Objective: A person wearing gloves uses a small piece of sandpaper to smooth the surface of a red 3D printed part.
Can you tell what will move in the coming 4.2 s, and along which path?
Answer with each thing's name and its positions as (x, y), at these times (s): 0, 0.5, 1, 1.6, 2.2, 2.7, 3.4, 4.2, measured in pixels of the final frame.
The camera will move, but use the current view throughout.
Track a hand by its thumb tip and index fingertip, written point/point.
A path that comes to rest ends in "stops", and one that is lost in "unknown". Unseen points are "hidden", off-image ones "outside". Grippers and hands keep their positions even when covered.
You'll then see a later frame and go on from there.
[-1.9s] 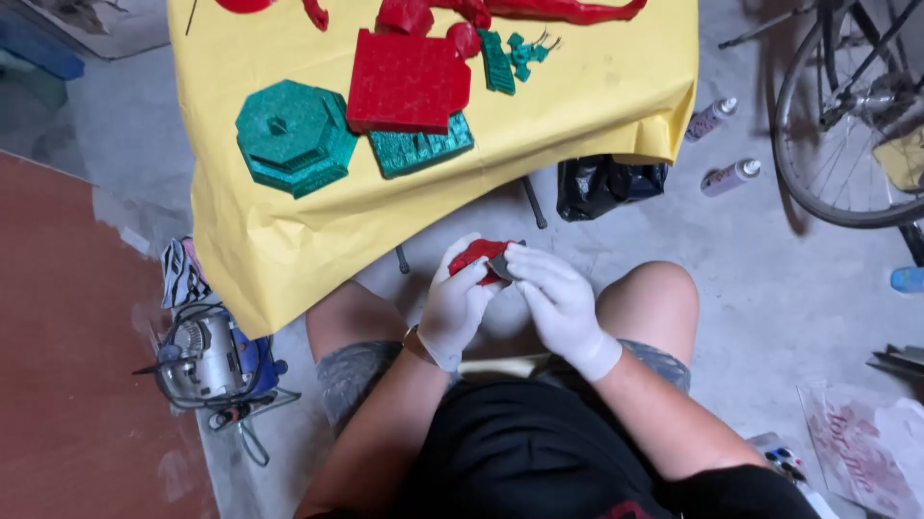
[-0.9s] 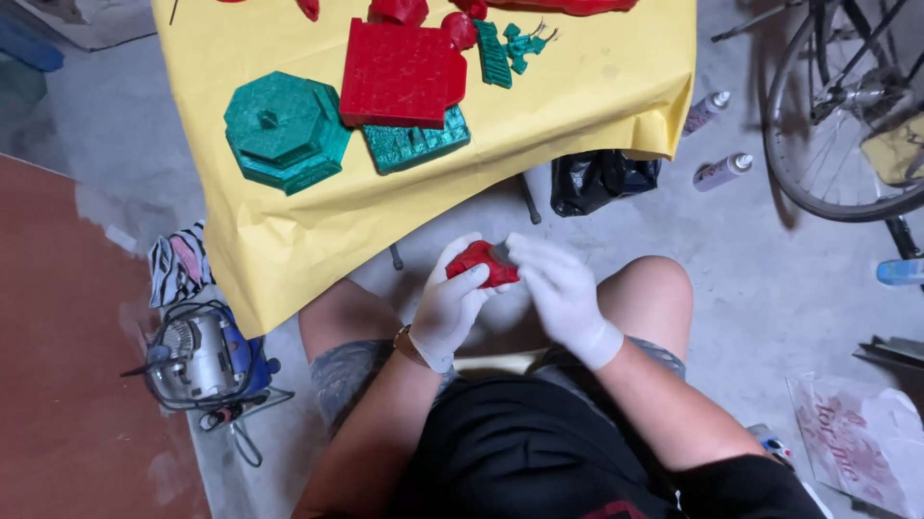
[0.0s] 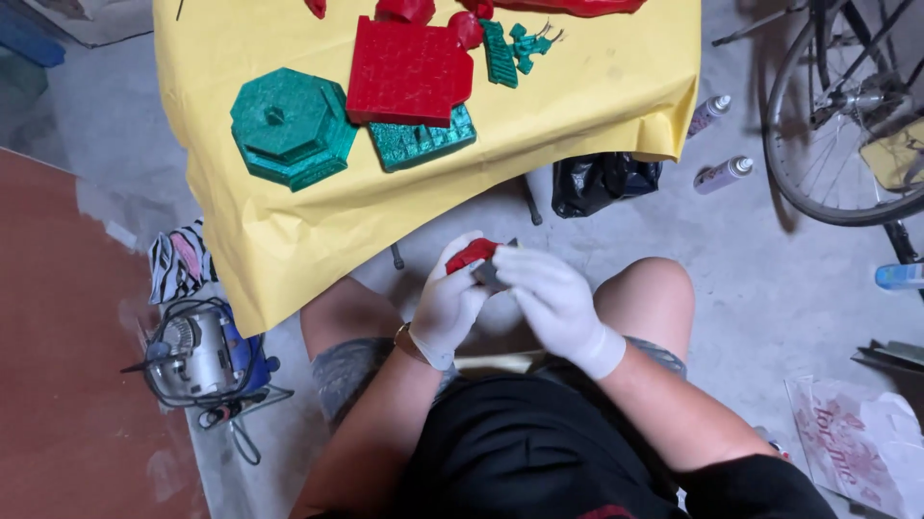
red 3D printed torso: (474, 255) (475, 254) (484, 260) (483, 251) (482, 247) (476, 257) (481, 224) (497, 236)
dark gray sandpaper piece: (488, 274) (494, 266) (504, 246) (501, 247) (486, 276) (490, 256) (499, 207) hidden
left hand: (486, 259)/(480, 235) (480, 256)/(482, 236) (477, 258)/(478, 248) (479, 244)/(484, 237) (474, 246)/(479, 235) (473, 254)/(479, 245) (478, 218)/(484, 193) (484, 238)/(500, 198)
right hand: (509, 285)/(498, 274) (518, 276)/(511, 261) (526, 261)/(517, 249) (522, 257)/(510, 246) (509, 291)/(493, 280) (512, 263)/(504, 253) (524, 221)/(512, 209) (596, 215)/(585, 200)

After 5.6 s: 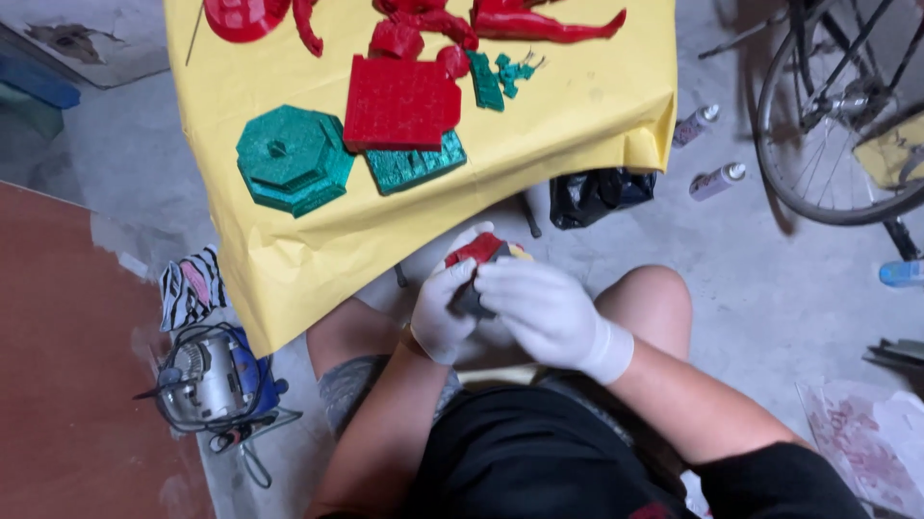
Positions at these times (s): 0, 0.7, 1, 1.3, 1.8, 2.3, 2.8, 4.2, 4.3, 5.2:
red 3D printed torso: (478, 254) (488, 276) (489, 284) (497, 282) (495, 284) (493, 275) (499, 281) (516, 274) (516, 279) (515, 292)
dark gray sandpaper piece: (471, 297) (582, 210) (583, 220) (570, 244) (562, 229) (520, 293) (570, 239) (557, 234) (555, 230) (510, 259)
left hand: (476, 260)/(485, 235) (472, 282)/(495, 233) (468, 297)/(499, 241) (487, 298)/(496, 238) (499, 310)/(482, 241) (514, 301)/(486, 231) (517, 318)/(490, 236) (505, 263)/(517, 248) (507, 266)/(517, 251) (528, 267)/(521, 246)
right hand: (498, 313)/(480, 300) (593, 206)/(584, 196) (597, 220)/(591, 208) (590, 261)/(580, 244) (578, 231)/(570, 223) (548, 314)/(525, 294) (589, 247)/(578, 237) (566, 239)/(555, 225) (567, 233)/(554, 220) (536, 267)/(523, 255)

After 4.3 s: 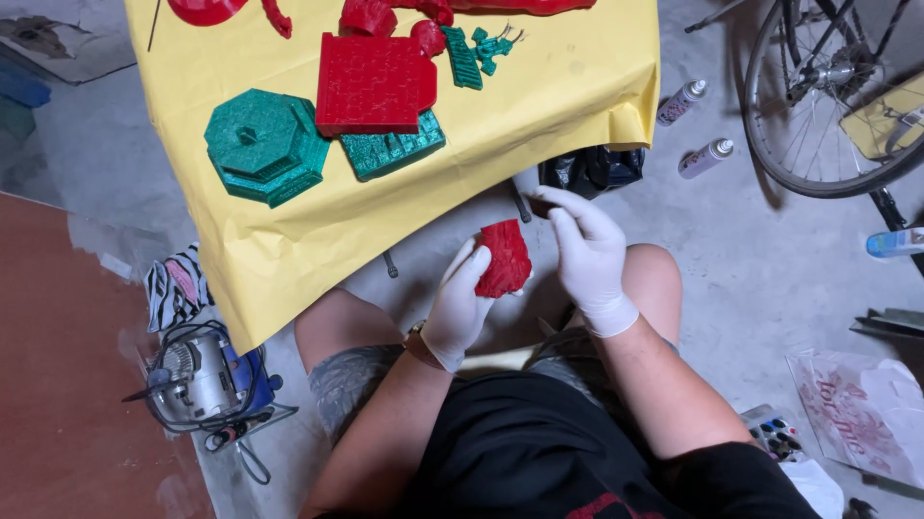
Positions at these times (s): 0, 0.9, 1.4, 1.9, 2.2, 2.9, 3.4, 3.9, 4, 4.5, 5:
red 3D printed torso: (502, 258) (503, 272) (500, 263) (504, 269) (501, 274) (507, 294) (487, 288) (481, 288) (480, 289) (479, 280) (461, 259)
dark gray sandpaper piece: (540, 206) (495, 238) (541, 213) (503, 237) (499, 243) (490, 260) (490, 253) (477, 251) (488, 258) (514, 258) (537, 257)
left hand: (492, 246)/(503, 230) (515, 245)/(508, 224) (495, 250)/(500, 232) (525, 245)/(504, 231) (526, 245)/(504, 236) (521, 247)/(520, 244) (487, 259)/(481, 253) (461, 256)/(479, 249) (466, 250)/(484, 248) (460, 256)/(488, 262) (432, 242)/(468, 242)
right hand: (552, 209)/(539, 195) (521, 245)/(508, 233) (547, 206)/(535, 195) (524, 242)/(511, 232) (519, 246)/(507, 237) (504, 258)/(495, 252) (507, 256)/(497, 250) (492, 254)/(482, 245) (503, 263)/(493, 255) (527, 267)/(518, 259) (547, 248)/(540, 239)

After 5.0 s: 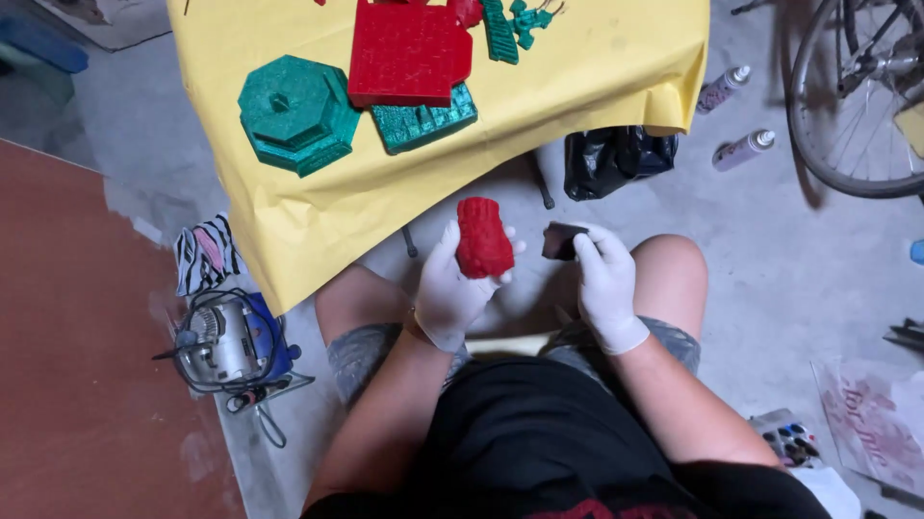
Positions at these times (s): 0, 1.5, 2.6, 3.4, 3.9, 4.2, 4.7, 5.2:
dark gray sandpaper piece: (562, 241) (569, 265) (561, 265) (543, 253) (548, 250) (546, 252) (552, 247) (561, 243)
left hand: (456, 219)/(492, 222) (473, 223)/(469, 205) (495, 223)/(467, 229) (511, 238)/(490, 232) (524, 238)/(505, 236) (510, 232)/(494, 228) (529, 220)/(506, 215) (509, 223)/(499, 225)
right hand: (572, 231)/(566, 223) (569, 250)/(572, 247) (558, 249)/(563, 249) (528, 243)/(540, 246) (531, 239)/(546, 247) (530, 245)/(545, 249) (535, 242)/(550, 243) (547, 238)/(562, 240)

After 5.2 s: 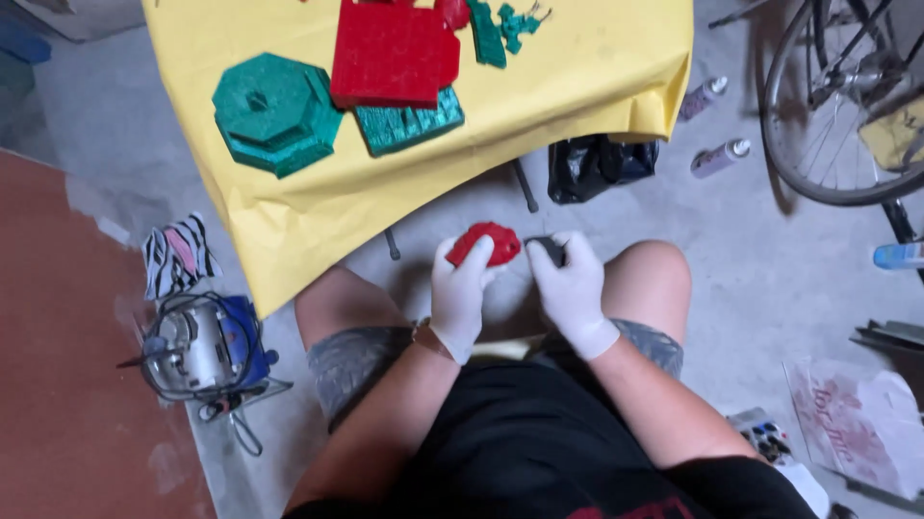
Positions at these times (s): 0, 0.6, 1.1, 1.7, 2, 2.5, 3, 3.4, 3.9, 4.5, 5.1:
red 3D printed torso: (485, 244) (502, 253) (491, 249) (500, 270) (497, 265) (499, 270) (504, 286) (502, 284) (503, 271) (495, 259) (493, 257)
dark gray sandpaper piece: (547, 251) (547, 261) (573, 261) (536, 255) (533, 257) (536, 247) (524, 258) (522, 260) (529, 259) (522, 254) (524, 251)
left hand: (496, 231)/(485, 232) (484, 236)/(493, 238) (476, 232)/(493, 237) (488, 238)/(509, 252) (489, 236)/(501, 258) (488, 238)/(501, 256) (501, 246)/(514, 272) (496, 247)/(510, 274) (494, 241)/(517, 256) (480, 237)/(493, 251) (481, 234)/(489, 242)
right hand: (533, 245)/(548, 247) (542, 236)/(547, 245) (580, 232)/(571, 230) (518, 252)/(526, 248) (516, 254)/(525, 254) (525, 248)/(530, 251) (515, 266)/(515, 253) (512, 269)/(524, 259) (511, 269)/(514, 258) (509, 261)/(513, 258) (512, 258)/(517, 255)

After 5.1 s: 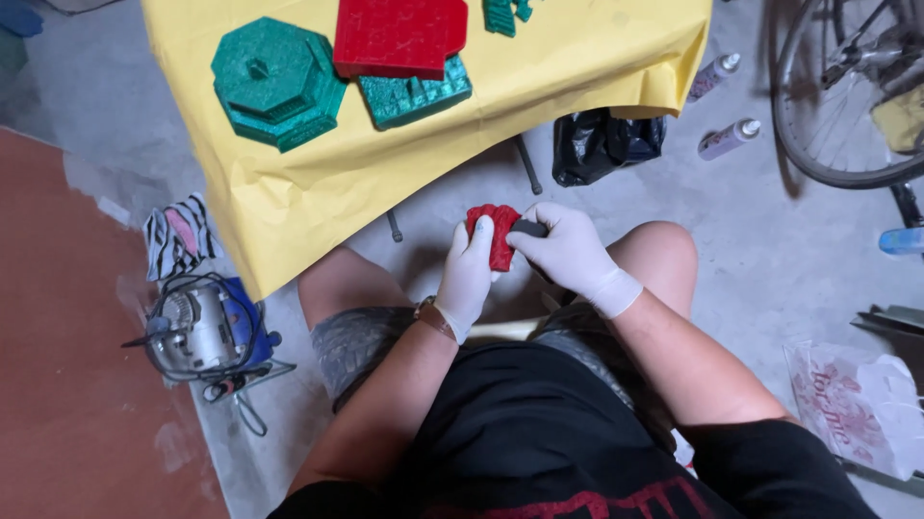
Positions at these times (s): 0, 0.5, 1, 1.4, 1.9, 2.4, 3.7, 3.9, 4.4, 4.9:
red 3D printed torso: (497, 235) (496, 237) (503, 239) (503, 243) (499, 245) (497, 242) (483, 224) (484, 219) (496, 235) (507, 226)
dark gray sandpaper piece: (528, 229) (533, 221) (538, 224) (537, 223) (547, 218) (575, 213) (578, 247) stops
left hand: (485, 211)/(493, 219) (483, 207)/(495, 225) (495, 209)/(503, 223) (492, 210)/(504, 230) (482, 212)/(499, 233) (480, 205)/(513, 230) (444, 173)/(508, 185) (426, 172)/(510, 175) (489, 266)/(520, 188) (512, 271)/(520, 188)
right hand: (516, 237)/(521, 234) (526, 223)/(525, 224) (529, 220)/(528, 223) (525, 221)/(526, 224) (535, 217)/(539, 213) (563, 203)/(571, 201) (573, 225)/(578, 228) stops

